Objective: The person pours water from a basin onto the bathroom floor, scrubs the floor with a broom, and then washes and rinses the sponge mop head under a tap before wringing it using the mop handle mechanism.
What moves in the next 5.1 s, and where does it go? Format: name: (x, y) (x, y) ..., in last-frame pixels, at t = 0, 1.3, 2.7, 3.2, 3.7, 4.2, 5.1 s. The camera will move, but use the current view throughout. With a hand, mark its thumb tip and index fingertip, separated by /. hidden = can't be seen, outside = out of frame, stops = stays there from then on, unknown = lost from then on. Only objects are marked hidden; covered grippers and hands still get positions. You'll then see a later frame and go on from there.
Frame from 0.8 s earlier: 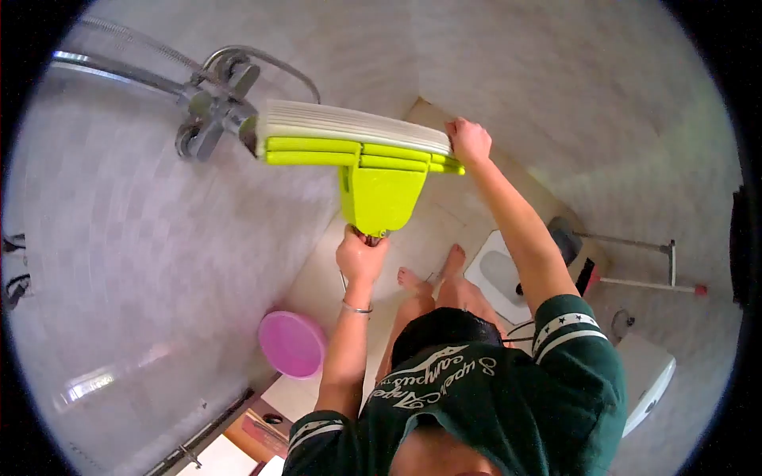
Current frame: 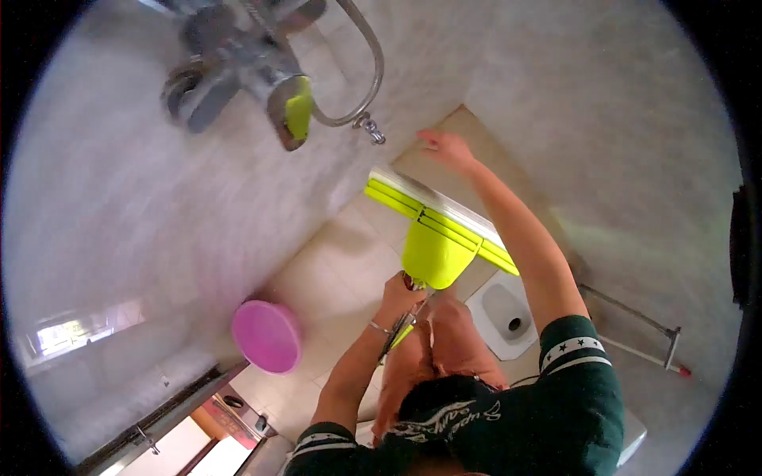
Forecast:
lime-green sponge mop with metal pole: (436, 250) (422, 249) (420, 242) (414, 240) (405, 232) (404, 233) (471, 250)
small chrome tap handle: (371, 126) (371, 126) (388, 139) (393, 140) (389, 139) (392, 146) (366, 172)
left hand: (425, 289)/(413, 280) (422, 274)/(412, 267) (421, 269)/(411, 266) (416, 268)/(404, 265) (408, 261)/(396, 261) (406, 261)/(396, 261) (458, 283)/(449, 271)
right hand: (420, 153)/(418, 134) (384, 165)/(377, 173) (410, 175)/(406, 167) (416, 179)/(415, 173) (414, 178)/(412, 174) (411, 189)/(412, 184) (468, 265)/(453, 268)

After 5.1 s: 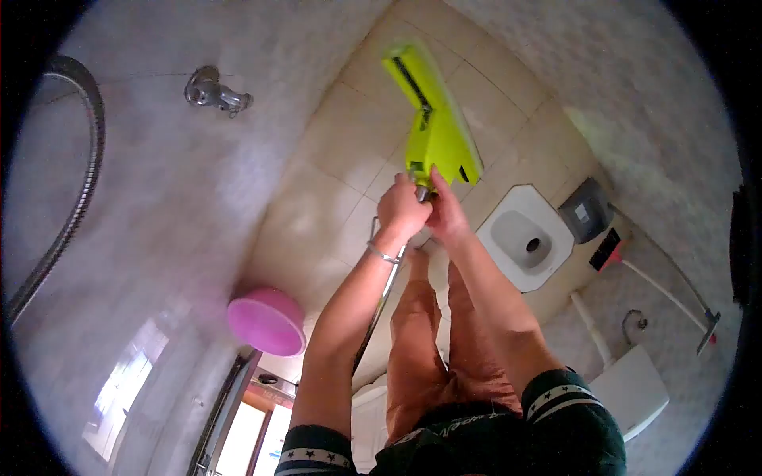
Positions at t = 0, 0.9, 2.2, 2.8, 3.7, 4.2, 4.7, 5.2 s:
lime-green sponge mop with metal pole: (433, 145) (499, 204) (515, 256) (476, 191) (328, 116) (331, 146) (339, 150) (333, 159)
left hand: (427, 202)/(408, 187) (415, 364)/(405, 310) (356, 461)/(358, 443) (359, 383)/(356, 376) (318, 301)/(312, 297) (305, 355)/(297, 347) (316, 322)/(307, 319) (286, 323)/(277, 316)
right hand: (436, 171)/(415, 179) (511, 193)/(495, 193) (511, 213)/(507, 226) (485, 190)/(504, 187) (356, 141)/(376, 160) (389, 81)/(375, 99) (419, 184)/(413, 205) (428, 167)/(419, 191)

